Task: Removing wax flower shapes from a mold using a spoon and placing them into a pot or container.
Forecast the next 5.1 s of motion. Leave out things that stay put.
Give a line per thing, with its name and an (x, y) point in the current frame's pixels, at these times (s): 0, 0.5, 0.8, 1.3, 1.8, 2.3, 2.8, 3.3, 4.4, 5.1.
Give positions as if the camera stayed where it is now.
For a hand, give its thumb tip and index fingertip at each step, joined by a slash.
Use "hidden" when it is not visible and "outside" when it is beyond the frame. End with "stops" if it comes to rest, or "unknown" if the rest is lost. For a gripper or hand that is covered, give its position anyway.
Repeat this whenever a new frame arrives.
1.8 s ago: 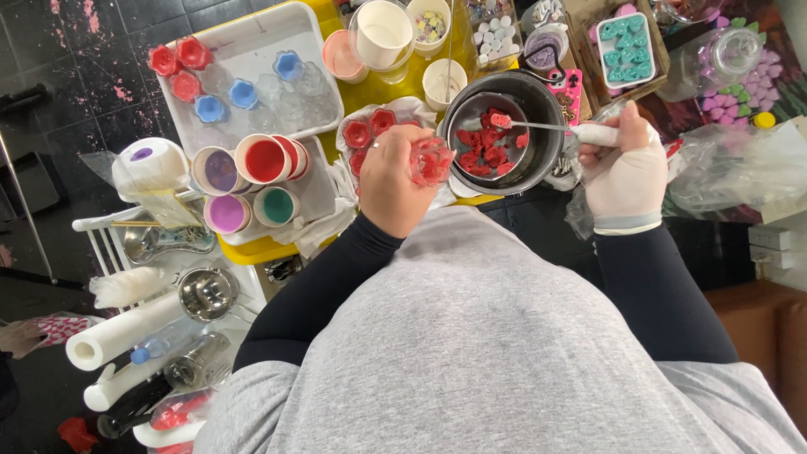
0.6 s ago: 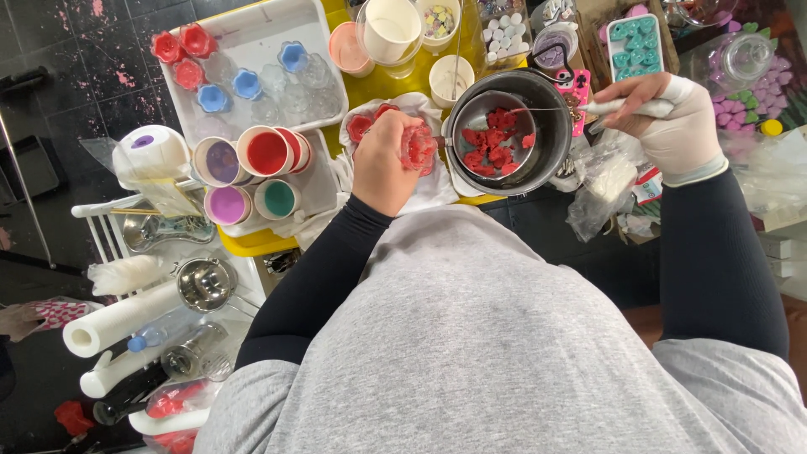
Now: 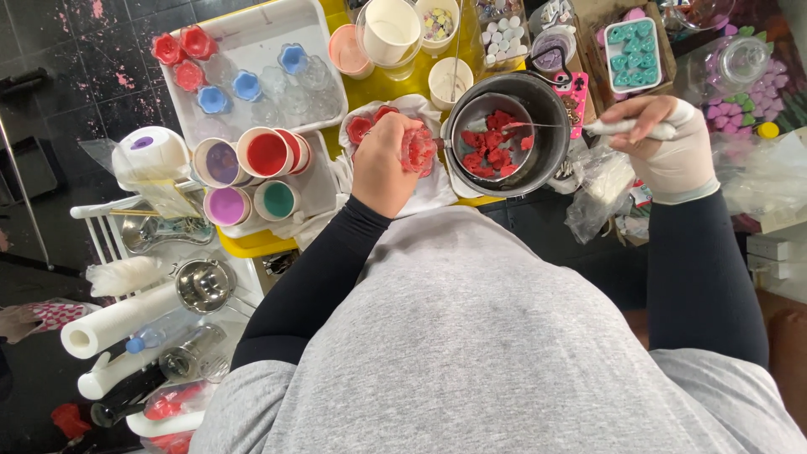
metal spoon with white wrapped handle: (588, 127) (586, 131) (600, 114) (581, 136) (571, 185) (569, 184) (577, 143) (569, 139) (546, 160) (549, 179)
right hand: (612, 140)/(637, 138) (618, 138)/(635, 139) (641, 120)/(661, 109) (609, 146)/(637, 136) (609, 218)/(617, 217) (581, 210)/(592, 208) (590, 163)/(608, 154) (572, 153)/(597, 150) (550, 170)/(568, 170) (554, 203)/(556, 193)

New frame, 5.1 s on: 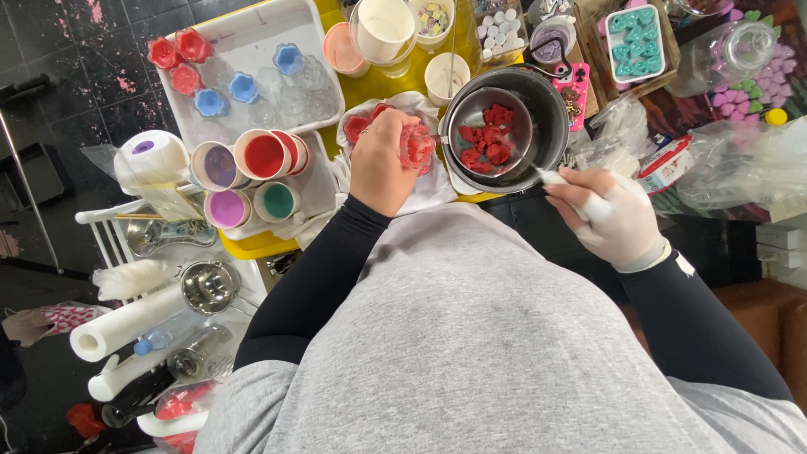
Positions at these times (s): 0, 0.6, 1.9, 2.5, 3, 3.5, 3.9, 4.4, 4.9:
clear flower-shaped mold with red wax: (415, 146) (418, 147) (450, 189) (436, 184) (442, 185) (446, 173) (446, 176) (443, 183) (445, 161)
metal spoon with white wrapped handle: (546, 175) (576, 152) (517, 235) (508, 232) (509, 223) (497, 216) (492, 214) (499, 214) (506, 205)
left hand: (423, 148)/(410, 123) (422, 148)/(413, 123) (484, 215)/(462, 174) (468, 201)/(445, 164) (469, 201)/(447, 165) (465, 190)/(442, 153) (463, 193)/(446, 159) (460, 203)/(449, 167) (456, 183)/(444, 130)
right hand: (552, 200)/(553, 190) (607, 157)/(608, 154) (525, 282)/(551, 261) (518, 279)/(556, 257) (512, 266)/(549, 243) (496, 253)/(517, 235) (491, 251)/(512, 236) (501, 252)/(526, 229) (502, 236)/(534, 220)

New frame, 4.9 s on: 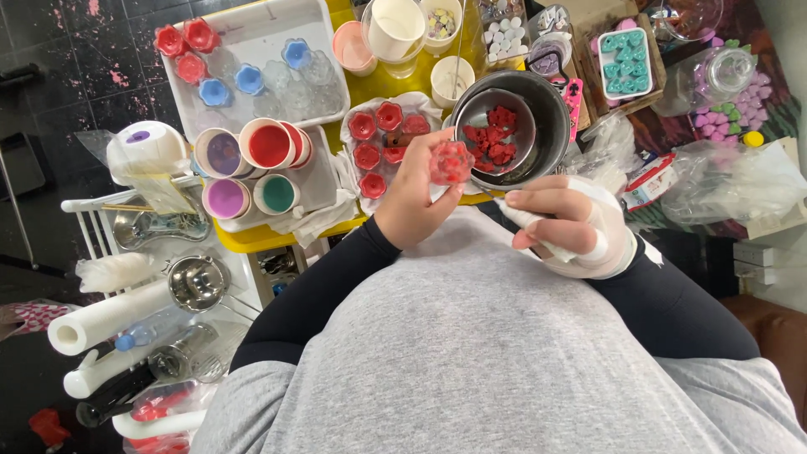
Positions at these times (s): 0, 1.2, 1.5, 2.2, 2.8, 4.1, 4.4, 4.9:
clear flower-shaped mold with red wax: (450, 164) (455, 176) (454, 174) (451, 172) (442, 176) (435, 177) (450, 171) (437, 185)
metal spoon with white wrapped handle: (509, 208) (513, 208) (521, 212) (500, 224) (490, 223) (493, 222) (506, 219) (498, 216)
left hand: (459, 186)/(450, 133) (474, 190)/(448, 155) (473, 187)/(444, 153) (464, 183)/(454, 140) (462, 188)/(439, 152) (466, 181)/(427, 153) (464, 191)/(447, 137) (457, 192)/(435, 161)
right hand: (504, 239)/(537, 224) (503, 236)/(539, 230) (515, 246)/(552, 231) (490, 253)/(517, 244) (477, 248)/(510, 248) (490, 250)/(517, 232) (494, 250)/(530, 235) (488, 237)/(516, 224)

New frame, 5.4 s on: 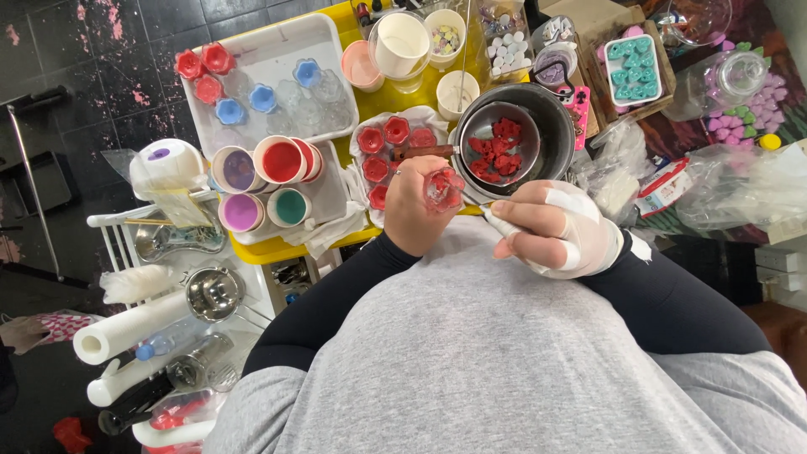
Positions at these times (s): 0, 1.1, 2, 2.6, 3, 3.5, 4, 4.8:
clear flower-shaped mold with red wax: (443, 189) (438, 178) (441, 179) (420, 153) stops
metal spoon with white wrapped handle: (494, 219) (535, 189) (531, 161) (593, 149) (598, 156) (607, 161) (635, 147) (604, 124)
left hand: (458, 192)/(438, 165) (450, 177)/(432, 154) (456, 181)/(438, 155) (432, 160)/(418, 133) (430, 155)/(414, 132) (430, 155)/(413, 132) (423, 162)/(414, 132) (421, 161)/(414, 133)
right hand: (488, 251)/(513, 237) (565, 194)/(592, 177) (571, 142)/(578, 138) (604, 165)/(637, 164) (607, 169)/(640, 177) (618, 173)/(654, 182) (660, 155)/(687, 167) (621, 109)/(643, 112)

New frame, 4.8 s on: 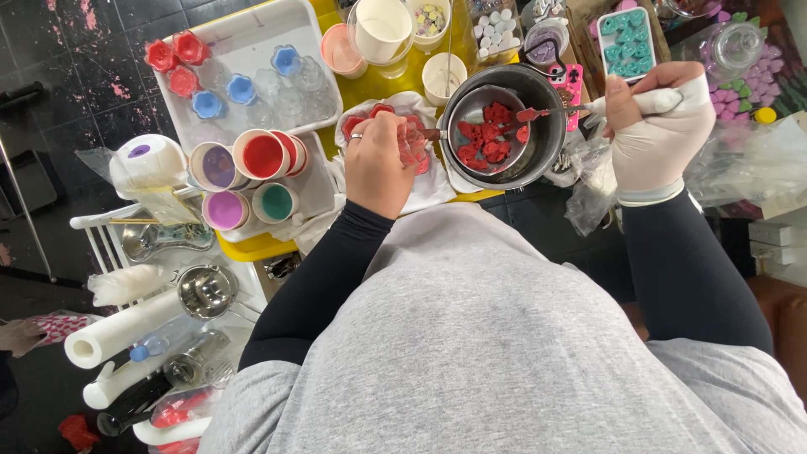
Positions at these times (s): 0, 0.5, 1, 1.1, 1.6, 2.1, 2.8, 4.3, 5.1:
metal spoon with white wrapped handle: (598, 107) (615, 109) (570, 178) (559, 182) (543, 175) (557, 188) (548, 161) (567, 149) (582, 132)
right hand: (615, 91)/(639, 93) (644, 94)/(670, 101) (577, 196)/(600, 195) (570, 211)/(586, 208) (556, 201)/(561, 204) (585, 218)/(588, 221) (564, 170)/(591, 159) (591, 136)/(603, 146) (619, 119)/(624, 126)

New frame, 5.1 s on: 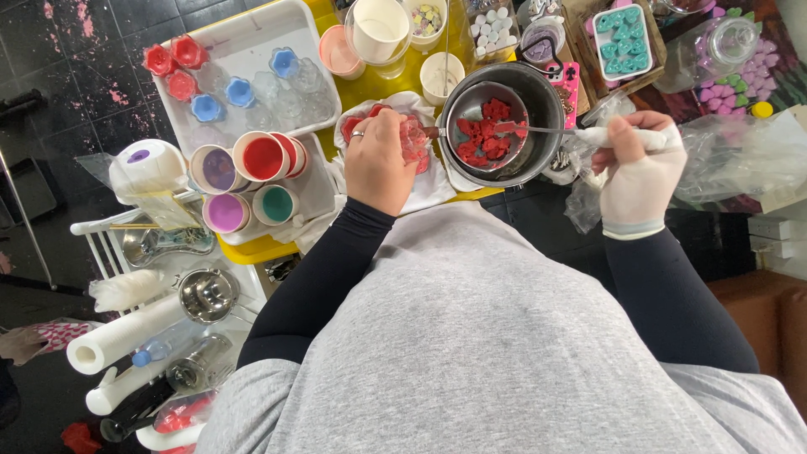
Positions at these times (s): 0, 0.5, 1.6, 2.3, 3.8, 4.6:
metal spoon with white wrapped handle: (583, 132) (571, 127) (550, 152) (549, 173) (529, 187) (530, 180)
right hand: (619, 119)/(625, 126) (577, 143)/(593, 132) (557, 146)/(567, 148) (553, 193)/(550, 180) (544, 196)/(540, 191) (533, 198)/(533, 185)

